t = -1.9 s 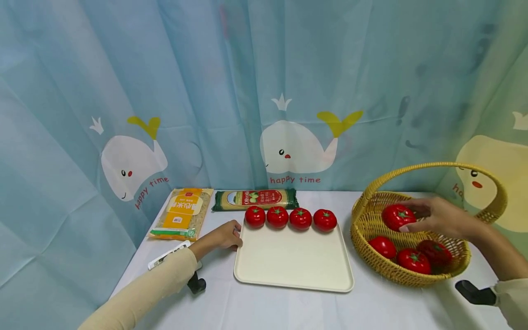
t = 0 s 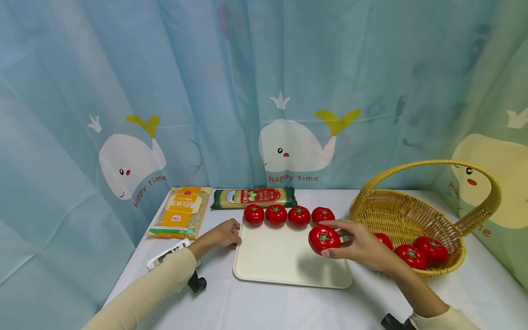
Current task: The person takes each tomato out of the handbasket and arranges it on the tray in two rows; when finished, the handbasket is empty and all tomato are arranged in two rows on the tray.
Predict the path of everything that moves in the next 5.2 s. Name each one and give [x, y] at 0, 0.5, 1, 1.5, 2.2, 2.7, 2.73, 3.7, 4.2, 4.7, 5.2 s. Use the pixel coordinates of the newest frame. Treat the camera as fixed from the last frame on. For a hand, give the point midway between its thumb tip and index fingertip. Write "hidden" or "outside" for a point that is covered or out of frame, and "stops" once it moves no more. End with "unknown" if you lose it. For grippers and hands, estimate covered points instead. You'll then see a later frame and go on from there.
red tomato: [324, 239] [295, 237] [282, 235] [277, 233] [264, 234] [257, 235] stops
right hand: [333, 238] [303, 237] [290, 234] [285, 231] [272, 232] [266, 233] [266, 234] [263, 236] [265, 237] [274, 239] [302, 242]

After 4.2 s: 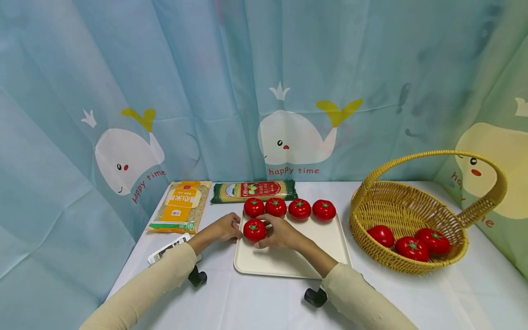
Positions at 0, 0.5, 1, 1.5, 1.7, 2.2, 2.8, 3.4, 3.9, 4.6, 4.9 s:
red tomato: [380, 237] [380, 237] [380, 237] [380, 237] [380, 237] [380, 237] [377, 231] [375, 214] stops
right hand: [266, 232] [274, 234] [303, 236] [361, 231] [378, 229] [385, 219] [387, 210] [394, 195] [391, 196] [385, 201] [383, 205]

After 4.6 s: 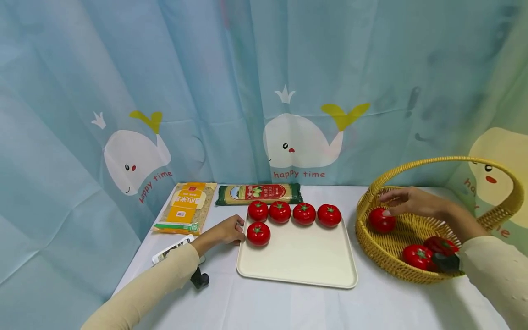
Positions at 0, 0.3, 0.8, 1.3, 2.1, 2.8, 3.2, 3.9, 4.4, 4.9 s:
red tomato: [381, 220] [382, 220] [381, 220] [382, 219] [383, 215] [391, 208] [399, 210] [406, 220] [390, 225] [377, 230]
right hand: [393, 207] [391, 210] [390, 213] [391, 215] [392, 212] [402, 205] [410, 208] [414, 216] [397, 223] [381, 225]

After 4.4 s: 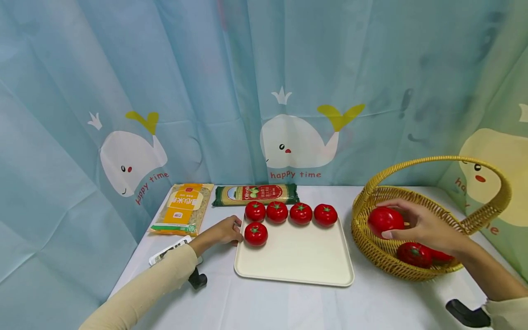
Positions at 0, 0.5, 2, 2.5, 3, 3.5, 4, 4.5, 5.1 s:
red tomato: [385, 223] [373, 228] [342, 233] [333, 236] [326, 238] [316, 242] [307, 240] [296, 237] [284, 239]
right hand: [392, 221] [376, 224] [342, 227] [335, 236] [327, 232] [319, 240] [311, 241] [299, 237] [288, 236]

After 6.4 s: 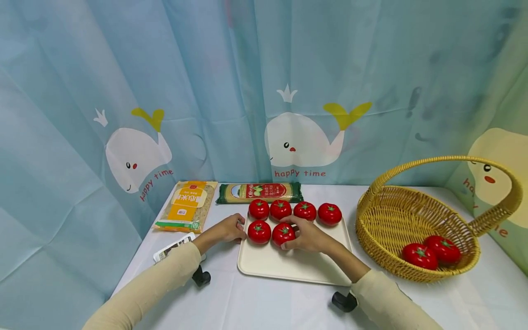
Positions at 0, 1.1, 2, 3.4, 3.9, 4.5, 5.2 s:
red tomato: hidden hidden hidden [408, 220] [400, 210] stops
right hand: [291, 234] [307, 239] [412, 227] [423, 212] [422, 206] [416, 190] [409, 196]

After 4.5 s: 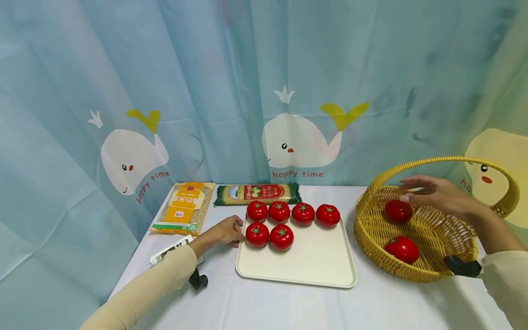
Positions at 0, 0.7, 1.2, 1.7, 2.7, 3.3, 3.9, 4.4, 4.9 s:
red tomato: [398, 210] [398, 210] [398, 211] [398, 210] [398, 205] [403, 209] [398, 221] [378, 231] [362, 234]
right hand: [414, 190] [407, 197] [403, 205] [403, 209] [404, 201] [408, 208] [399, 226] [380, 234] [362, 239]

